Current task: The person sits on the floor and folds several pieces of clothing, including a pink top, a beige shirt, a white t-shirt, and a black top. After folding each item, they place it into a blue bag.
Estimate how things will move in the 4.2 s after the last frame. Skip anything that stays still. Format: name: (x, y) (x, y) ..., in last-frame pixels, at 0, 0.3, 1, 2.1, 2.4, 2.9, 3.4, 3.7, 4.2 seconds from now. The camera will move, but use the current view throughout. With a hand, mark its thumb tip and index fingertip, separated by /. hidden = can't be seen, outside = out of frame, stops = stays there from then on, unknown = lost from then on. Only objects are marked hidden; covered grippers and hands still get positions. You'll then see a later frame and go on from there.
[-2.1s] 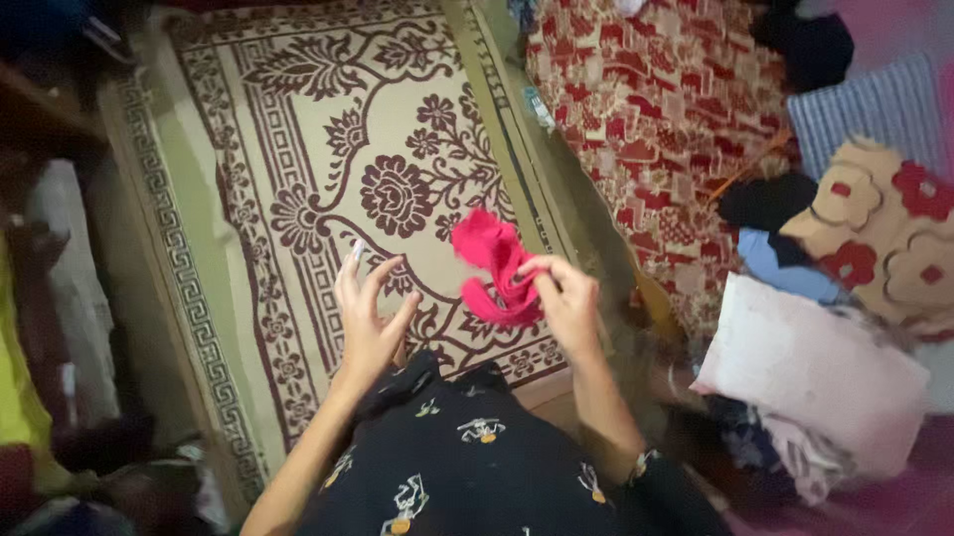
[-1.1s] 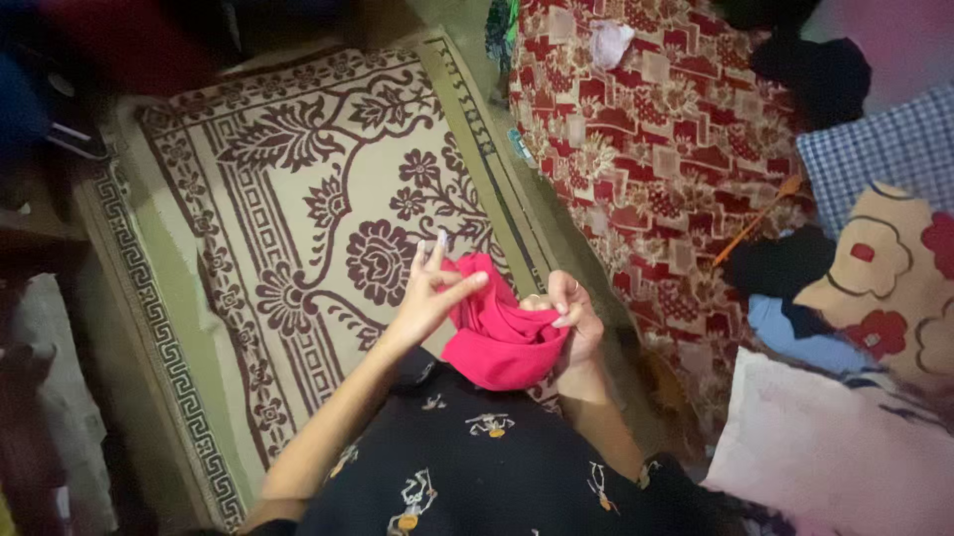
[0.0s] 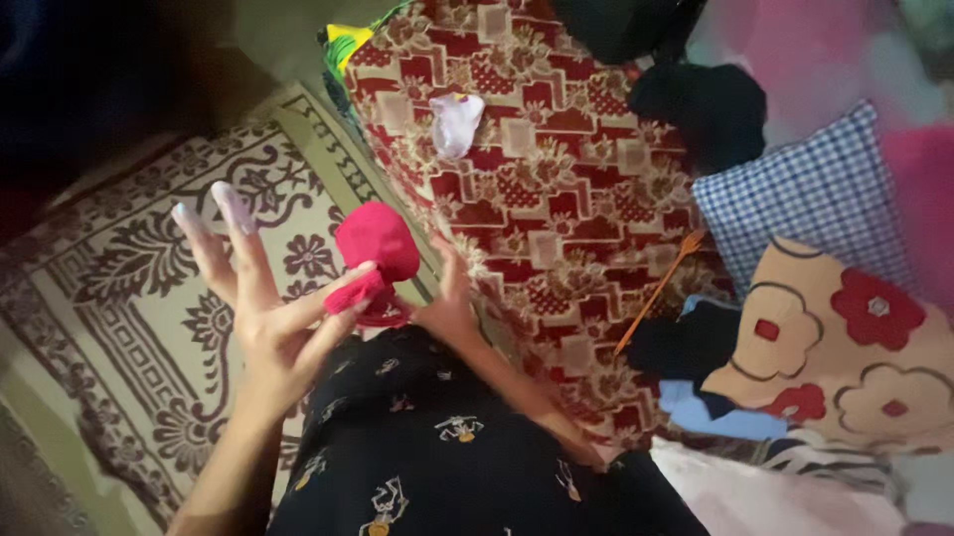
pink sleeveless top: (373, 261) (442, 244) (441, 302) (666, 77) (656, 129) (572, 177) stops
left hand: (361, 295)/(362, 272) (439, 244)/(432, 218) (427, 378)/(414, 363) (560, 23)/(546, 2) (535, 105)/(529, 89) (546, 227)/(535, 206) (560, 247)/(552, 247) (548, 254)/(543, 254) (567, 233)/(573, 206)
right hand: (394, 290)/(434, 244) (448, 255)/(459, 208) (469, 268)/(462, 256) (772, 58)/(786, 39) (655, 216)/(668, 196) (607, 225)/(594, 213) (634, 204)/(626, 198) (657, 188)/(648, 185) (656, 185)/(647, 183)

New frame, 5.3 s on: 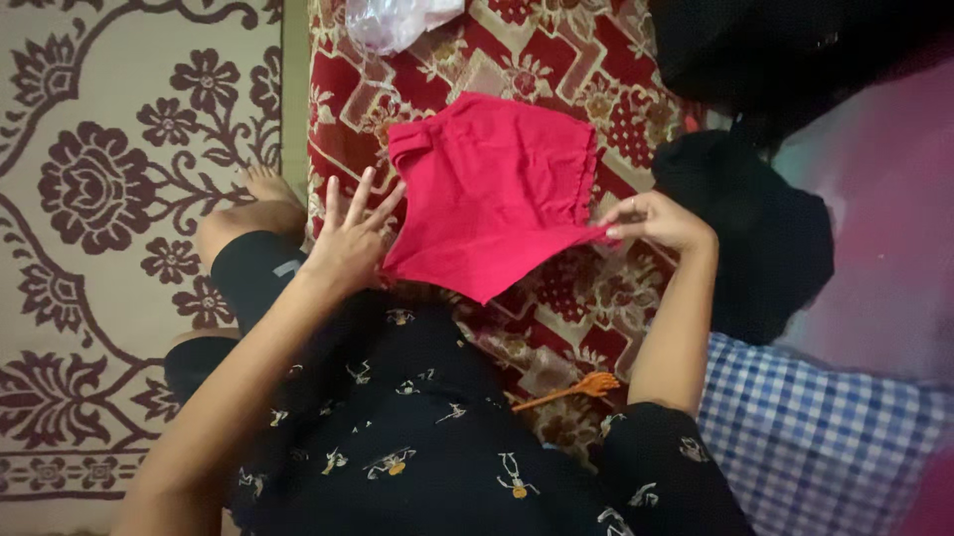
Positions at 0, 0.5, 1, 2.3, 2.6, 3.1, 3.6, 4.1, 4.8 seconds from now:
pink sleeveless top: (492, 194) (492, 229) (490, 230) (502, 200) (504, 207) (498, 217) (499, 252) (497, 245) (532, 217)
left hand: (382, 256)/(383, 230) (411, 233)/(388, 213) (399, 140)/(394, 131) (519, 113)/(549, 100) (500, 161)/(518, 131) (433, 186)/(437, 198) (463, 263)/(454, 237) (414, 227)/(392, 169) (417, 241)/(407, 213)
right hand: (609, 236)/(600, 230) (565, 324)/(553, 304) (574, 170)/(589, 138) (598, 169)/(593, 155) (609, 177)/(590, 164) (601, 198)/(593, 192) (575, 278)/(571, 268) (572, 228)/(584, 221) (610, 208)/(643, 169)

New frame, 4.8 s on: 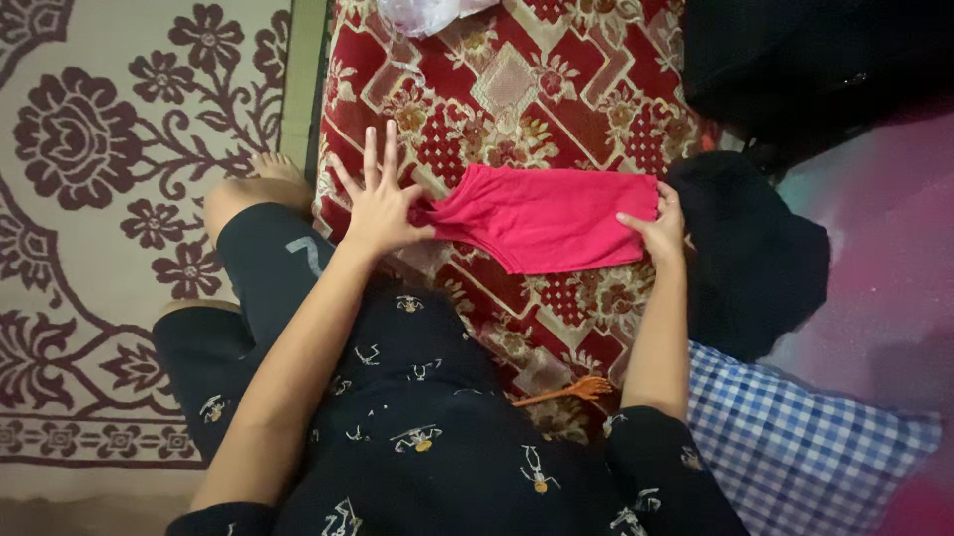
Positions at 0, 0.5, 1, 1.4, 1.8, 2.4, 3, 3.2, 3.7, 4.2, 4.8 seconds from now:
pink sleeveless top: (544, 219) (545, 219) (542, 219) (483, 219) (457, 220) (562, 125) (505, 170) (507, 176) (455, 184) (137, 12) outside
left hand: (429, 233)/(422, 203) (424, 220)/(410, 216) (412, 202)/(400, 182) (399, 199)/(390, 173) (395, 185)/(386, 154) (395, 173)/(403, 169) (406, 183)/(412, 174) (430, 193)/(427, 173) (416, 170)/(339, 114) (60, 20)/outside unknown
right hand: (618, 217)/(654, 182) (620, 212)/(647, 183) (607, 216)/(628, 180) (423, 225)/(435, 190) (512, 203)/(534, 187) (587, 118)/(581, 89) (502, 229)/(516, 206) (523, 186)/(563, 178) (481, 186)/(479, 161) (238, 81)/(236, 15) outside

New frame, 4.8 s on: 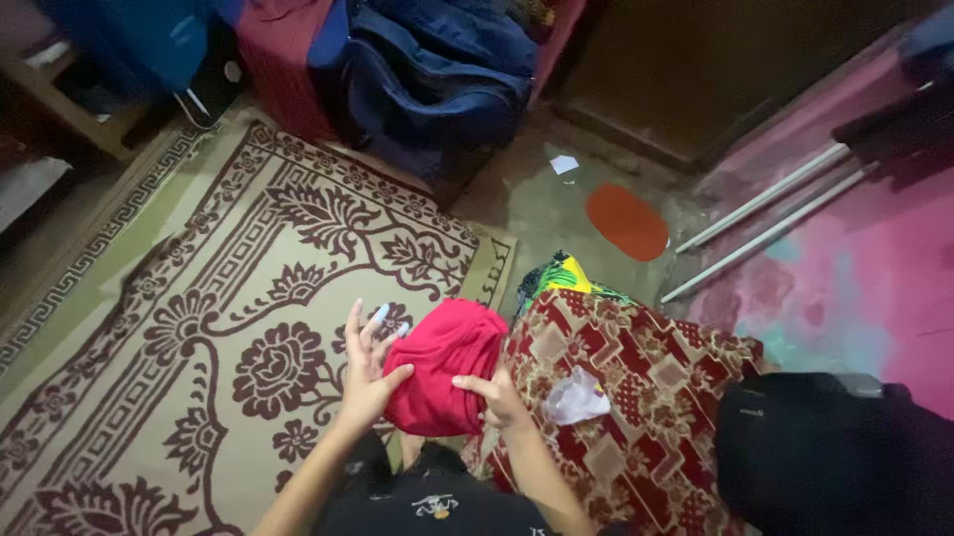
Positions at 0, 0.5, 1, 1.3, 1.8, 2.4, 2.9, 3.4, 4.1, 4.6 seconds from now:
pink sleeveless top: (444, 366) (363, 192) (406, 72) (459, 26) (433, 37) (474, 61) outside hidden hidden hidden
left hand: (410, 373)/(357, 305) (340, 207)/(306, 146) (351, 79)/(331, 42) (407, 17)/(396, 0) (427, 12)/(423, 13) (420, 5)/(416, 9) (335, 16)/(300, 4) (190, 168)/(125, 181) outside outside
right hand: (457, 385)/(467, 339) (386, 217)/(398, 188) (430, 92)/(432, 71) (477, 46)/(473, 31) (441, 54)/(433, 46) (472, 61)/(485, 72) (353, 22)/outside (179, 161)/(102, 130) outside outside

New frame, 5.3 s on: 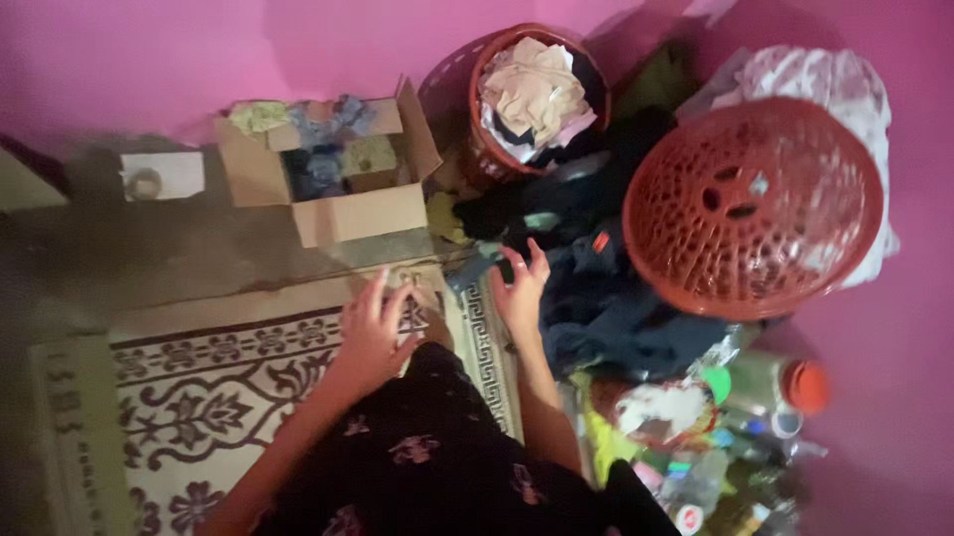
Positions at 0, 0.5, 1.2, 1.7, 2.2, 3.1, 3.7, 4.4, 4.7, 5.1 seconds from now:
beige shirt: (534, 89) (531, 99) (532, 97) (434, 134) (116, 415) outside outside outside outside outside
left hand: (418, 336)/(406, 286) (433, 240)/(418, 198) (416, 226)/(391, 191) (341, 226)/(286, 200) (174, 528)/outside outside outside outside outside outside
right hand: (495, 275)/(504, 255) (534, 129)/(546, 115) (532, 92)/(536, 100) (372, 98)/(370, 98) (131, 418)/(116, 420) outside outside outside outside outside

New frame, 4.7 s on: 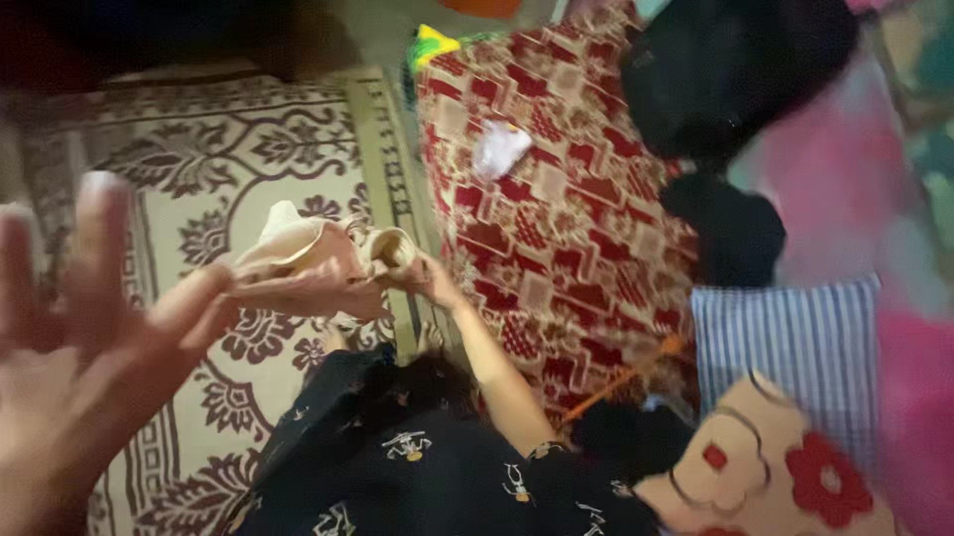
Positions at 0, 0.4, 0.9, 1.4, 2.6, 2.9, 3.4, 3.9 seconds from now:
beige shirt: (316, 265) (214, 297) (130, 391) (282, 295) (572, 232) (559, 225) (572, 232) (651, 234)
left hand: (212, 300)/(171, 292) outside outside (165, 230)/(157, 225) (583, 185)/(590, 164) (548, 287)/(540, 254) (526, 274)/(521, 253) (619, 287)/(627, 262)
right hand: (400, 283)/(407, 244) (415, 237)/(407, 227) (303, 365)/(298, 364) (414, 295)/(410, 306) (682, 282)/(684, 280) (679, 272)/(686, 270) (555, 296)/(558, 272) (596, 309)/(587, 296)

